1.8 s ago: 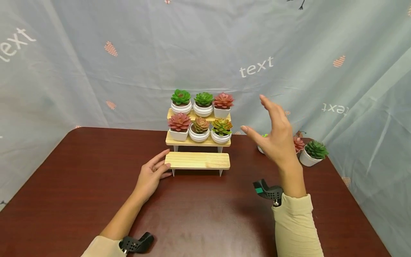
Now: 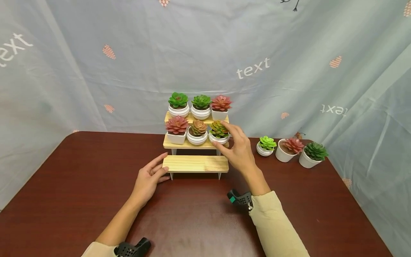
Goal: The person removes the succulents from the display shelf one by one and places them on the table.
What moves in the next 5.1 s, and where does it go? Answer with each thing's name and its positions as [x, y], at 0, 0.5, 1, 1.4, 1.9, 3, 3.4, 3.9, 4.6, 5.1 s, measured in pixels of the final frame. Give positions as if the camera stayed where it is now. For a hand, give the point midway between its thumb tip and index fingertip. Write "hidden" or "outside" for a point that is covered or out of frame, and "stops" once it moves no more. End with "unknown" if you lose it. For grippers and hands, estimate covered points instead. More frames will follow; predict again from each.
yellow-green succulent in round white pot: [219, 133] [231, 134] [255, 150] [270, 156] [268, 158] stops
right hand: [208, 132] [221, 132] [245, 148] [259, 153] [256, 155] [258, 153] [239, 142] [199, 127] [191, 125] [186, 131]

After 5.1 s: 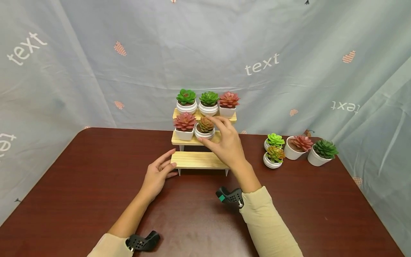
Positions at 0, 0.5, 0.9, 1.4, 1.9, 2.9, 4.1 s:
orange-brown succulent in round white pot: [205, 129] [204, 129] [204, 129] [207, 127] [219, 130] [277, 155] [297, 164]
right hand: [194, 127] [191, 128] [192, 127] [194, 126] [206, 130] [265, 155] [285, 161]

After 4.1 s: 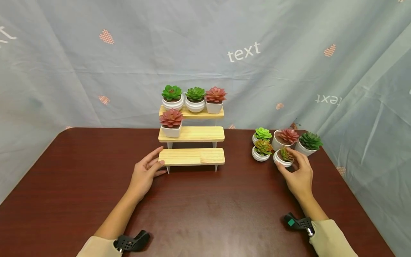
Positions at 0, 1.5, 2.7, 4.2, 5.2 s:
right hand: [272, 155] [273, 150] [193, 98] [161, 122] [161, 123]

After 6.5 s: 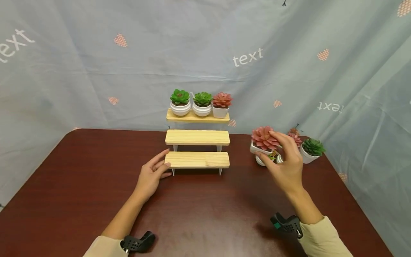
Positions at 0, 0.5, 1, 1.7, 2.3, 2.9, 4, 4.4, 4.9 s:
pink succulent in square white pot: [263, 142] [310, 158] [316, 164] [312, 168] stops
right hand: [255, 143] [301, 157] [306, 161] [303, 166] [301, 162] [307, 158] [258, 104] [227, 96] [208, 101]

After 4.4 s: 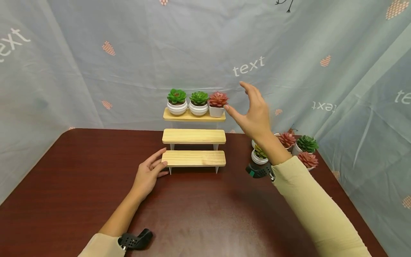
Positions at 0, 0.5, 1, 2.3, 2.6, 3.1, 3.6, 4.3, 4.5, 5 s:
red succulent in square white pot: [218, 104] [218, 104] [218, 104] [269, 122] [296, 141] [317, 165] [319, 178] [314, 180] [313, 179] [308, 174]
right hand: [223, 95] [204, 100] [203, 102] [255, 121] [282, 139] [305, 164] [308, 175] [301, 176] [300, 175] [295, 171]

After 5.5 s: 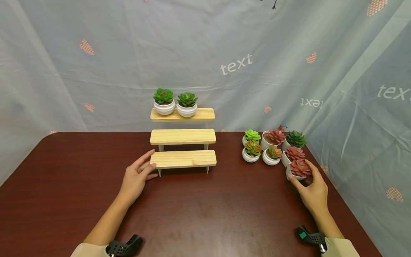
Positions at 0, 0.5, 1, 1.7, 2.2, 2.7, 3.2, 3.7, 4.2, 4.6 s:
green succulent in round white pot: [187, 104] [187, 104] [187, 104] [187, 104] [187, 105] [187, 105] [195, 107] [220, 120] [258, 143] [275, 158]
right hand: [288, 167] [290, 147] [236, 112] [181, 100] [172, 104] [172, 103] [181, 105] [207, 119] [245, 142] [261, 157]

